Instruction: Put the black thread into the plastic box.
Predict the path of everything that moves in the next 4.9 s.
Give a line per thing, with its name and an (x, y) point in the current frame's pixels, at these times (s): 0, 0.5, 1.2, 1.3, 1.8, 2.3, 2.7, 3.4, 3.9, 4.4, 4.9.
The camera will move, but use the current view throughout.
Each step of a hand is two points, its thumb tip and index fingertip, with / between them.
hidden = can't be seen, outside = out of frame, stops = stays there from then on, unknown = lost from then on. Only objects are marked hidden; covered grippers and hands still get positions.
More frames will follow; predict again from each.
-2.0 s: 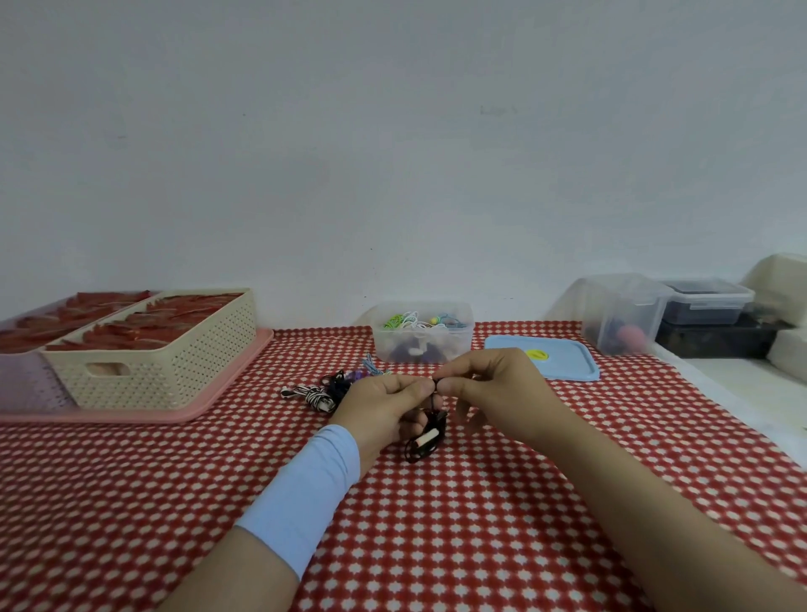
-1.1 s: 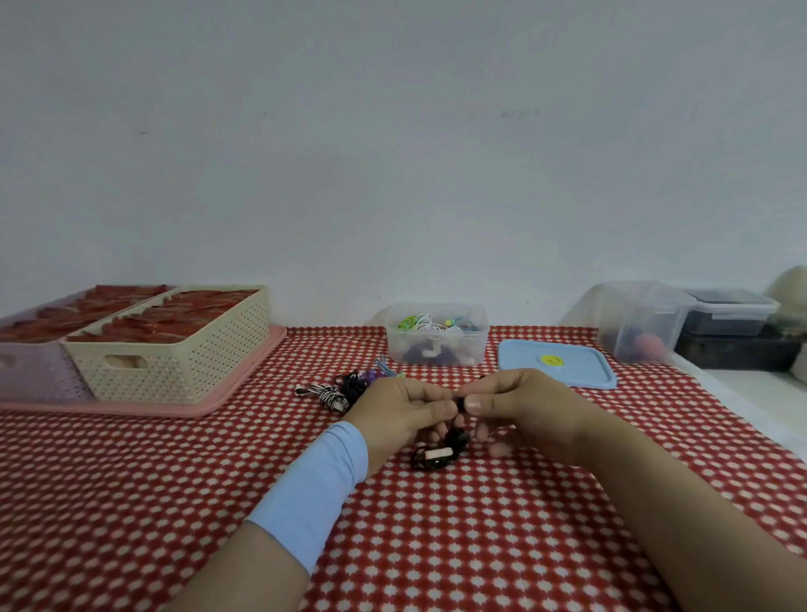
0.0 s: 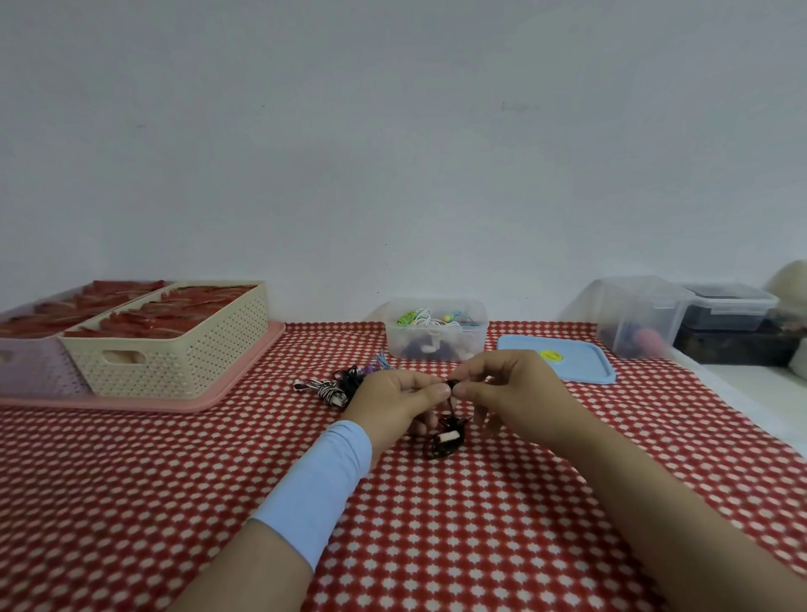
black earphone cord bundle: (446, 435) (451, 430) (447, 448) (445, 448) (442, 439) (437, 414) (447, 433) (453, 432) (453, 431) (438, 418) (433, 379)
left hand: (445, 389)/(449, 389) (448, 386)/(458, 396) (448, 402)/(457, 397) (447, 403)/(455, 399) (441, 394)/(450, 393) (429, 382)/(435, 367) (445, 399)/(452, 383) (453, 404)/(452, 371) (450, 406)/(451, 380) (434, 399)/(435, 375) (411, 368)/(414, 346)
right hand: (458, 387)/(452, 383) (457, 386)/(451, 385) (462, 394)/(448, 394) (461, 396)/(449, 396) (453, 384)/(449, 389) (458, 395)/(437, 385) (456, 387)/(451, 392) (453, 374)/(449, 379) (449, 380)/(450, 394) (445, 422)/(434, 404) (431, 379)/(430, 385)

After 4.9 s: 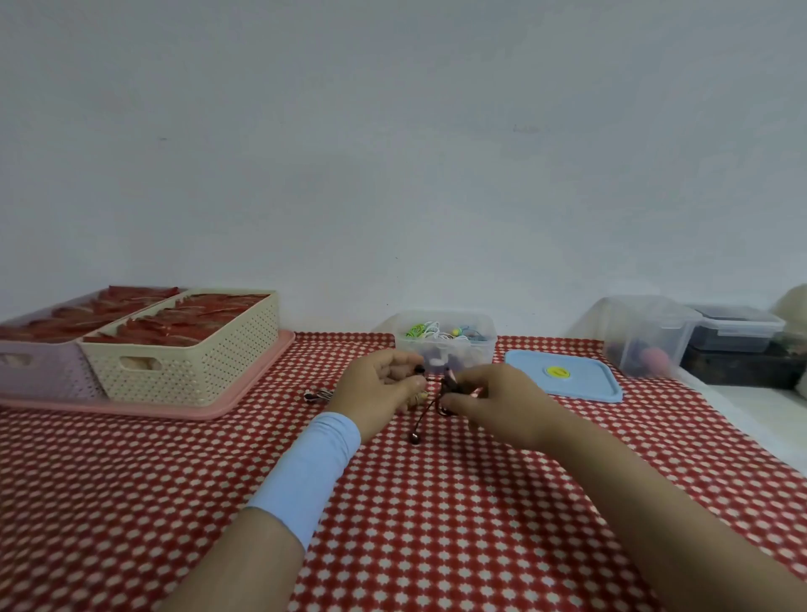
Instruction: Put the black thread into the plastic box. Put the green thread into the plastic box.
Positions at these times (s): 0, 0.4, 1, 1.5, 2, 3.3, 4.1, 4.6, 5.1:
black earphone cord bundle: (445, 395) (449, 280) (459, 331) (462, 332) stops
yellow-green earphone cord bundle: (409, 387) (409, 387) (409, 387) (409, 387) (399, 390) (459, 405) (467, 402) (473, 409) (481, 429)
green silicone ear tip: hidden (502, 408) (502, 408) (502, 408) hidden hidden (477, 387) stops
left hand: (422, 383)/(427, 361) (424, 288)/(425, 279) (436, 316)/(448, 317) (399, 323)/(410, 322) (382, 357)/(394, 347) (415, 401)/(449, 405) (456, 387)/(467, 380) (463, 381)/(476, 380) (466, 388)/(476, 380)
right hand: (442, 395)/(441, 401) (445, 283)/(451, 272) (480, 328)/(459, 331) (435, 324)/(415, 331) (411, 377)/(402, 371) (497, 402)/(491, 403) (481, 383)/(470, 381) stops

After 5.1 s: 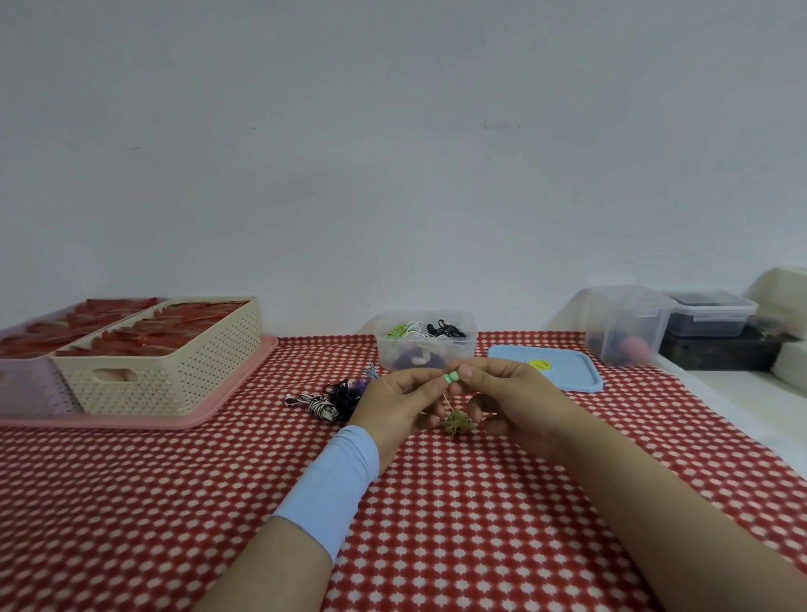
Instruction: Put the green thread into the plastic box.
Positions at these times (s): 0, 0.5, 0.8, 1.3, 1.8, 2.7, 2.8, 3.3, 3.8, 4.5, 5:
yellow-green earphone cord bundle: (458, 423) (457, 426) (458, 430) (459, 429) (459, 433) (459, 435) (460, 436) (460, 435) (464, 436) (458, 440) (454, 437)
green silicone ear tip: (454, 376) (454, 392) (454, 388) (452, 391) (457, 402) (454, 396) (455, 395) (457, 394) (461, 412) (462, 402) (420, 408)
left hand: (443, 383)/(453, 375) (446, 395)/(456, 396) (446, 391)/(457, 396) (445, 398)/(457, 397) (451, 403)/(463, 407) (448, 400)/(453, 399) (448, 398)/(453, 399) (451, 397)/(452, 400) (455, 415)/(461, 417) (456, 407)/(457, 403) (426, 414)/(429, 404)
right hand: (458, 374)/(442, 375) (457, 390)/(441, 396) (458, 385)/(441, 388) (457, 396)/(442, 396) (461, 404)/(444, 403) (460, 399)/(448, 393) (460, 403)/(448, 391) (456, 403)/(451, 391) (460, 408)/(447, 403) (502, 364)/(500, 376) (513, 416)/(517, 416)

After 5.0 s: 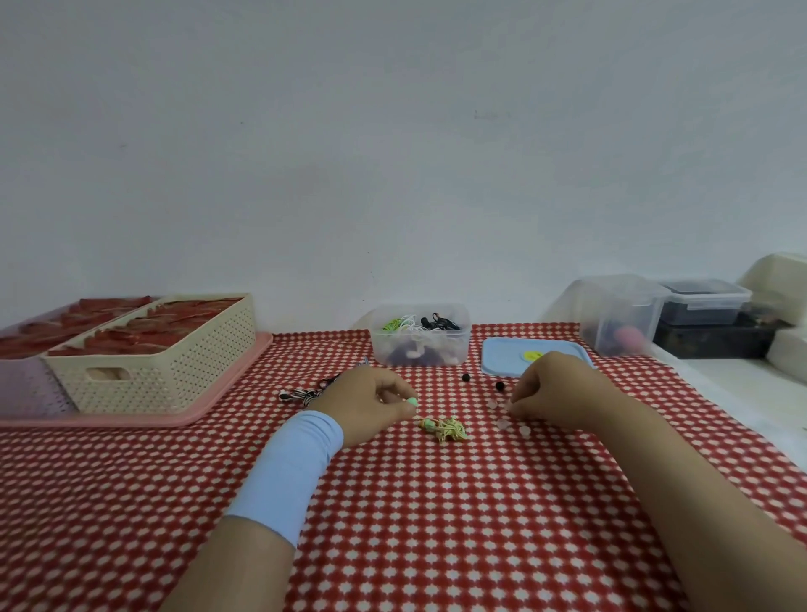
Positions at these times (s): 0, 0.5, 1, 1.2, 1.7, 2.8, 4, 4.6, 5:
green silicone ear tip: (412, 401) (405, 454) (423, 429) (423, 439) (427, 439) hidden hidden hidden hidden
left hand: (419, 407)/(422, 397) (427, 423)/(440, 413) (429, 386)/(432, 373) (431, 389)/(432, 378) (435, 386)/(439, 370) (438, 393)/(446, 383) (441, 387)/(448, 379) (438, 390)/(440, 387) (442, 387)/(448, 390)
right hand: (506, 408)/(510, 407) (461, 385)/(461, 383) (447, 384)/(442, 381) (446, 382)/(444, 376) (442, 380)/(440, 375) (451, 388)/(440, 392) (449, 379)/(440, 377) (440, 390)/(437, 383) (446, 395)/(442, 382)

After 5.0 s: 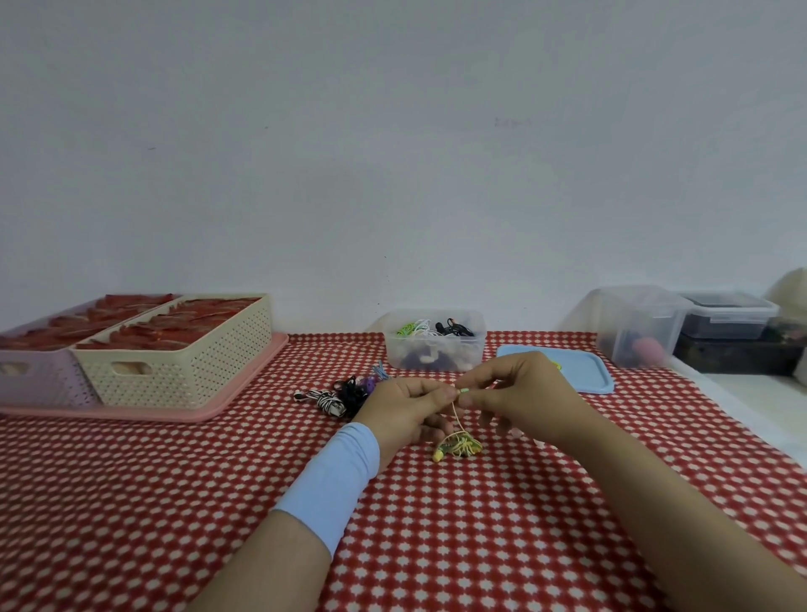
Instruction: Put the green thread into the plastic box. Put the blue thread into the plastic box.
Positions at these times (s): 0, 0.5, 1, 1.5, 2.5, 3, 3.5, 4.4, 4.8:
yellow-green earphone cord bundle: (460, 444) (455, 444) (452, 452) (451, 440) (433, 292) (434, 327) stops
blue earphone cord bundle: (380, 371) (380, 371) (380, 371) (380, 371) (380, 371) (380, 371) (378, 371) (451, 406) (447, 416)
green silicone ear tip: (463, 391) (459, 392) (457, 405) (443, 384) hidden hidden hidden hidden hidden
left hand: (455, 392)/(461, 396) (452, 396)/(461, 392) (452, 409)/(461, 407) (436, 391)/(439, 385) (409, 294)/(410, 293) (392, 310)/(400, 308) (368, 369)/(378, 354) (450, 396)/(449, 393) (448, 389)/(459, 388)
right hand: (460, 401)/(457, 388) (464, 384)/(449, 388) (457, 405)/(445, 407) (443, 392)/(444, 397) (426, 291)/(437, 284) (420, 297)/(416, 302) (394, 392)/(395, 384) (491, 370)/(495, 384) (499, 416)/(494, 413)

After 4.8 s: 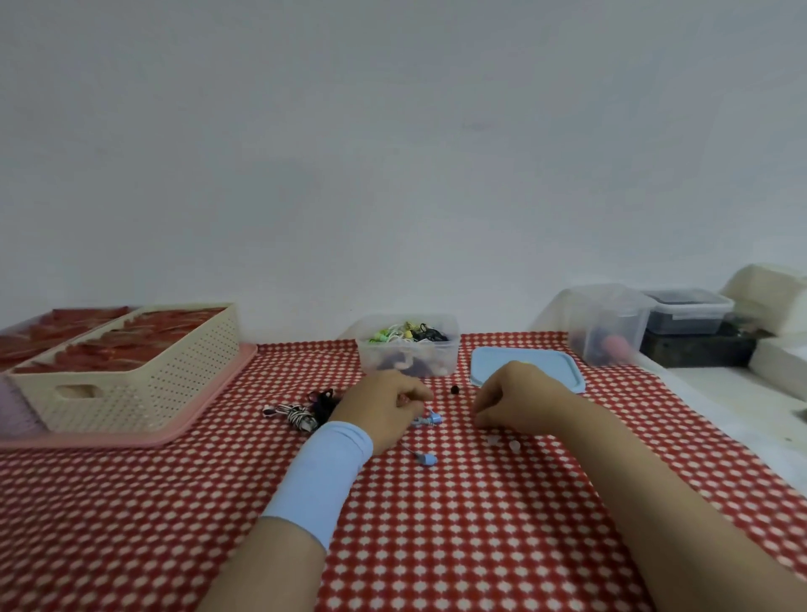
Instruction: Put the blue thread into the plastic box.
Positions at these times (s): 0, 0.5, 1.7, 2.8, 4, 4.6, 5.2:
blue earphone cord bundle: (422, 425) (425, 423) (412, 433) (415, 444) (415, 448) (419, 452) (425, 446)
clear silicone ear tip: hidden hidden (439, 373) (438, 385) (442, 388) (445, 397) (442, 386)
left hand: (423, 396)/(435, 394) (432, 394)/(443, 383) (418, 376)/(430, 372) (430, 386)/(447, 384) (432, 386)/(446, 385) (437, 397)/(452, 399) (436, 389)/(443, 390)
right hand: (475, 421)/(471, 417) (472, 390)/(457, 390) (445, 368)/(438, 368) (441, 386)/(425, 383) (442, 387)/(429, 385) (443, 400)/(438, 402) (441, 392)/(438, 382)

